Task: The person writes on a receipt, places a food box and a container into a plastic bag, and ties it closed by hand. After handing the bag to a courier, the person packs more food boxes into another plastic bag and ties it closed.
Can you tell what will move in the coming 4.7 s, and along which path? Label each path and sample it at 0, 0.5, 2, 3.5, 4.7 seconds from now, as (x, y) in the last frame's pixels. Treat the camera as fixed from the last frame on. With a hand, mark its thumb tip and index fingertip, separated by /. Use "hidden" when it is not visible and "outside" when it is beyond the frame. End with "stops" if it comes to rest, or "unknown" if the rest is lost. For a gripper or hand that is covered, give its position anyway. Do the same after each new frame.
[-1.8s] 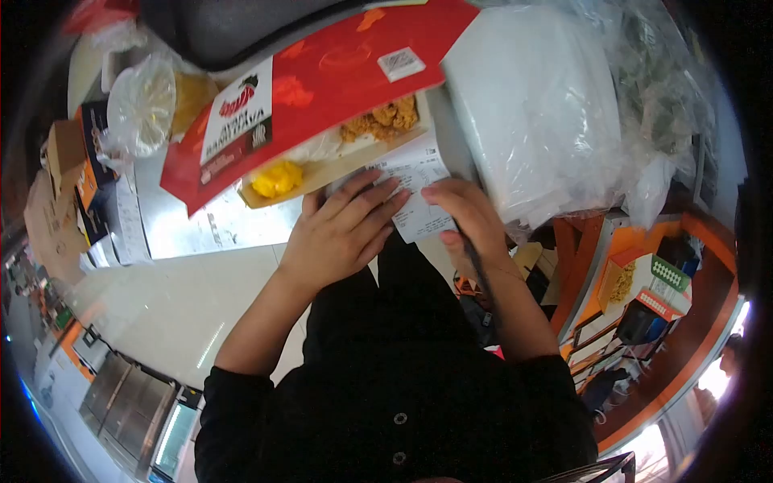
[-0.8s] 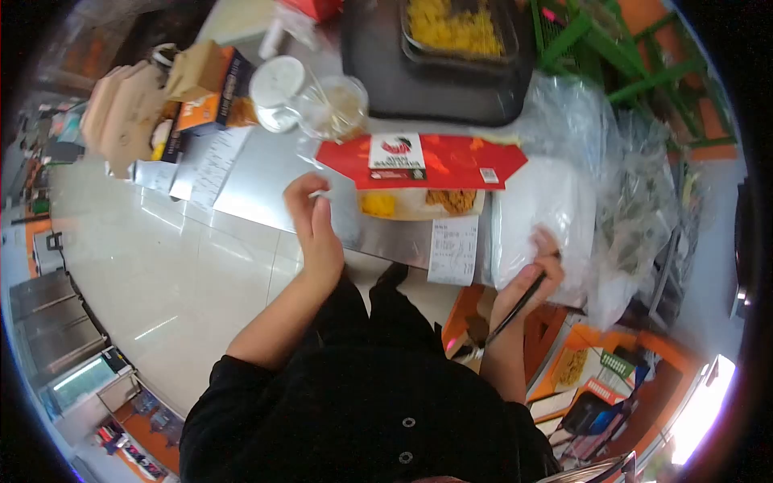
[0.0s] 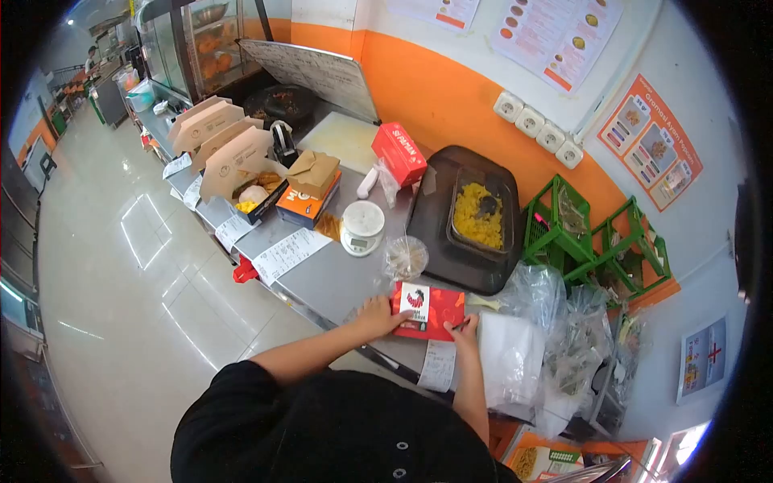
red Ayam Bang Dava food box: (428, 312) (433, 308) (437, 307) (441, 320) (434, 299)
black pen: (459, 326) (463, 304) (475, 340) hidden (494, 331)
left hand: (406, 316)/(386, 301) (418, 303)/(395, 288) (415, 331)/(436, 328) (432, 332)/(444, 329) (410, 318)/(432, 315)
right hand: (444, 321)/(464, 317) (458, 304)/(480, 303) (479, 328)/(487, 311) (291, 167)/(298, 170) (429, 321)/(423, 329)

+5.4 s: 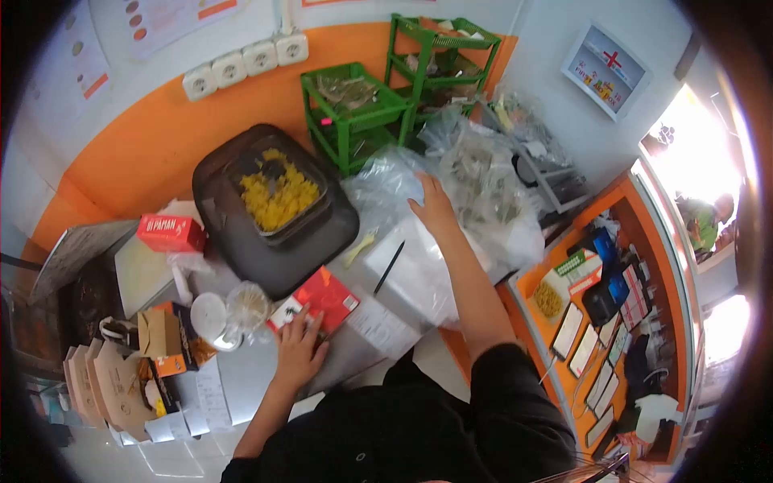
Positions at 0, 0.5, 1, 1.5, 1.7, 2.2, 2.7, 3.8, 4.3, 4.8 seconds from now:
red Ayam Bang Dava food box: (314, 305) (321, 303) (321, 303) (321, 303) (321, 303) (321, 303) (318, 313) (310, 396) (296, 396) (295, 391)
clear plastic bag: (389, 187) (413, 157) (469, 144) (416, 187) (394, 201) (283, 399) (317, 389) (288, 397) (301, 371) (306, 381)
small blue plastic packet: hidden (437, 176) (413, 172) (407, 174) (405, 175) (405, 181) stops
left hand: (322, 344)/(322, 319) (407, 204)/(391, 162) (426, 180)/(397, 147) (373, 172)/(361, 166) (329, 238)/(289, 217) outside (325, 466)/(204, 417) (271, 451)/(226, 467) (281, 452)/(199, 481) (284, 455)/(213, 468)
right hand: (411, 198)/(419, 174) (447, 128)/(446, 129) (513, 118)/(503, 112) (469, 220)/(455, 202) (481, 207)/(493, 189) (358, 264)/(331, 238) (339, 314)/(308, 301) (340, 379)/(298, 408) (346, 293)/(331, 286) (240, 332)/(223, 318)

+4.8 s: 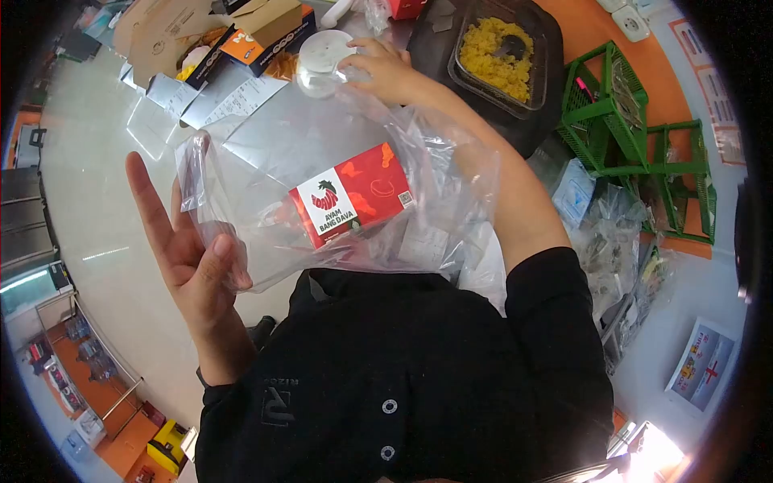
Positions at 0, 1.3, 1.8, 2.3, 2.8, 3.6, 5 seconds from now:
red Ayam Bang Dava food box: (351, 194) (343, 198) (405, 188) (427, 188) (427, 188) (458, 202) (426, 132)
small plastic-wrapped food container: (356, 82) (241, 213) (321, 206) (336, 189) (363, 203) (376, 225) (362, 159)
clear plastic bag: (344, 193) (281, 209) (355, 210) (362, 192) (446, 208) (427, 216) (400, 143)
left hand: (229, 236)/(140, 157) (200, 203)/(146, 146) (274, 214)/(203, 109) (279, 197)/(209, 86) (304, 204)/(260, 163) (476, 163)/(505, 144) (378, 125)/(356, 115)
right hand: (342, 89)/(344, 63) (353, 228)/(313, 180) (386, 223)/(355, 164) (344, 209)/(323, 183) (597, 232)/(599, 226) (387, 200)/(392, 157) (439, 220)/(457, 202)

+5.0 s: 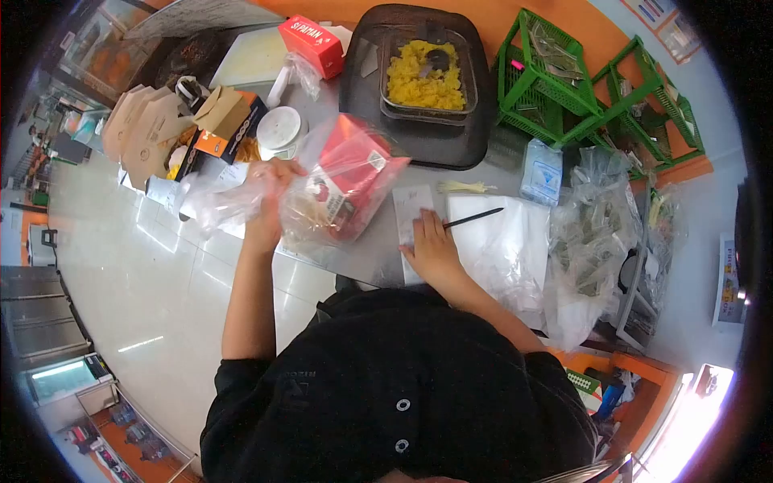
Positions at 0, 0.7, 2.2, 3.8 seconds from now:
red Ayam Bang Dava food box: (350, 175) (385, 279) (351, 196) (338, 172)
black pen: (473, 217) (464, 172) stops
small plastic-wrapped food container: (304, 214) hidden (304, 231) hidden
clear plastic bag: (320, 193) (333, 279) (324, 208) (307, 206)
left hand: (295, 186)/(284, 183) (330, 309)/(318, 290) (327, 209)/(329, 205) (312, 215)/(320, 199)
right hand: (407, 245)/(420, 223) (375, 217)/(345, 231) (396, 249)/(393, 222) (330, 188)/(325, 180)

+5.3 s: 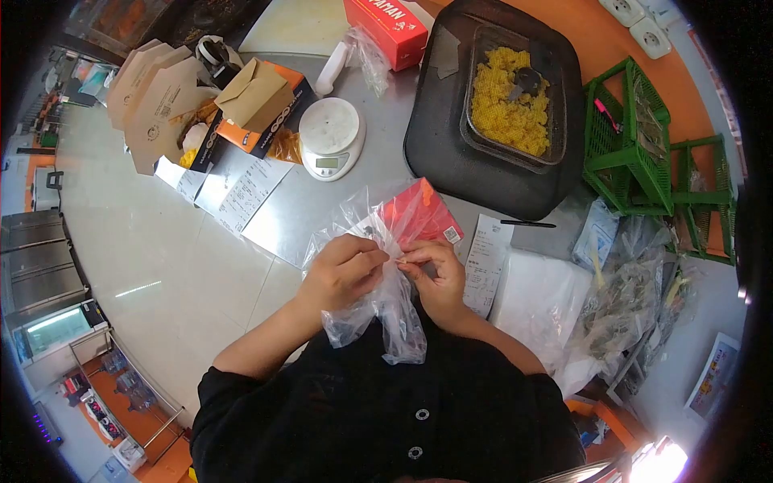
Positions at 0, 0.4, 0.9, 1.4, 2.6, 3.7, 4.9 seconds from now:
clear plastic bag: (384, 260) (383, 261) (390, 259) (386, 260) (379, 256) (361, 249) (361, 249)
left hand: (377, 269)/(384, 258) (375, 274)/(382, 260) (388, 267)/(393, 257) (387, 264)/(389, 253) (371, 274)/(365, 268) (249, 204)/(254, 195) (223, 56)/(245, 56)
right hand: (399, 268)/(411, 254) (400, 269)/(411, 257) (403, 266)/(409, 256) (405, 263)/(407, 258) (433, 257)/(440, 256) (384, 180)/(367, 158) (238, 67)/(251, 65)

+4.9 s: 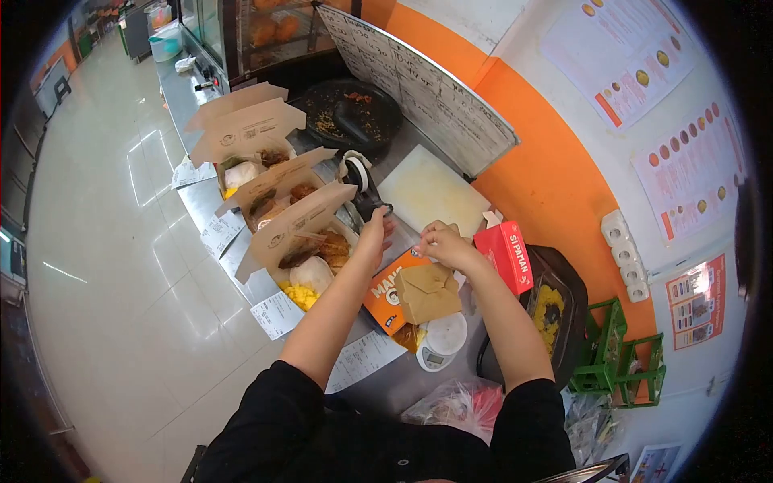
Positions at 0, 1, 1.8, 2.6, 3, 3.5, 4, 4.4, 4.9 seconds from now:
red Ayam Bang Dava food box: (479, 406) (479, 406) (479, 406) (479, 406) (479, 406) (488, 424) (491, 437) hidden hidden
white paper receipt: (502, 439) (502, 439) (502, 439) (508, 442) (477, 422) (496, 428) (502, 444) hidden hidden
clear plastic bag: (457, 408) (457, 408) (457, 408) (457, 408) (457, 408) (462, 433) (469, 440) hidden hidden
left hand: (385, 210)/(393, 217) (433, 213)/(426, 205) (509, 421)/(516, 413) (505, 435)/(514, 428) (475, 421)/(487, 408) (458, 459)/(477, 450) (470, 417)/(478, 398) unknown
right hand: (414, 249)/(419, 251) (476, 259)/(479, 256) (522, 419)/(526, 417) (525, 420)/(523, 420) (494, 400)/(493, 394) (467, 468)/(475, 455) (491, 476)/(492, 476) outside unknown

